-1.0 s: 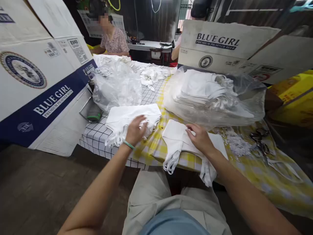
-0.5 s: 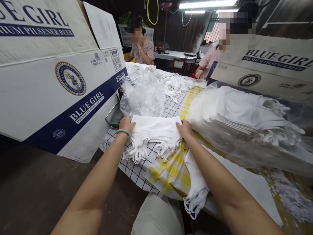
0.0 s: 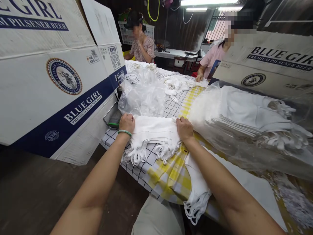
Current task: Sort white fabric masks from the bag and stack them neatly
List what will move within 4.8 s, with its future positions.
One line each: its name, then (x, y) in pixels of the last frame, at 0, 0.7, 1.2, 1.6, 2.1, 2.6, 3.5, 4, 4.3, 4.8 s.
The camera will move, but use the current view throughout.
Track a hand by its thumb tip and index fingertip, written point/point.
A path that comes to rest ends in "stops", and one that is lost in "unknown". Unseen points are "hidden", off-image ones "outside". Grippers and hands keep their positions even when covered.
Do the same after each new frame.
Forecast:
white strappy fabric garment: (155, 128) (156, 128) (155, 126) (155, 125) (212, 149) hidden (232, 182) (230, 181) stops
left hand: (133, 119)/(134, 119) (134, 118)/(134, 117) (132, 115)/(132, 116) (129, 113)/(129, 112) (138, 101)/(131, 100) (237, 206)/(218, 183) (202, 150)/(199, 143) (215, 166)/(212, 153) (215, 167)/(211, 152) (149, 142)/(150, 136)
right hand: (178, 122)/(178, 123) (177, 117)/(176, 118) (179, 112)/(180, 117) (185, 112)/(183, 116) outside/(301, 128) unknown

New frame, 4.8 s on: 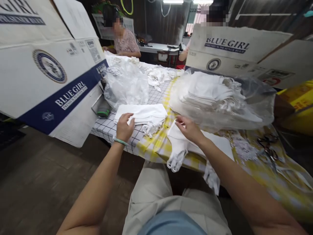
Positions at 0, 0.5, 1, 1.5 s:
white strappy fabric garment: (142, 114) (139, 114) (138, 113) (136, 108)
left hand: (133, 119)/(134, 115) (120, 110)/(119, 109) (121, 105)/(116, 104) (117, 102)/(115, 102)
right hand: (177, 121)/(175, 117) (158, 106)/(160, 106) (158, 105)/(158, 107) (158, 96)/(162, 102)

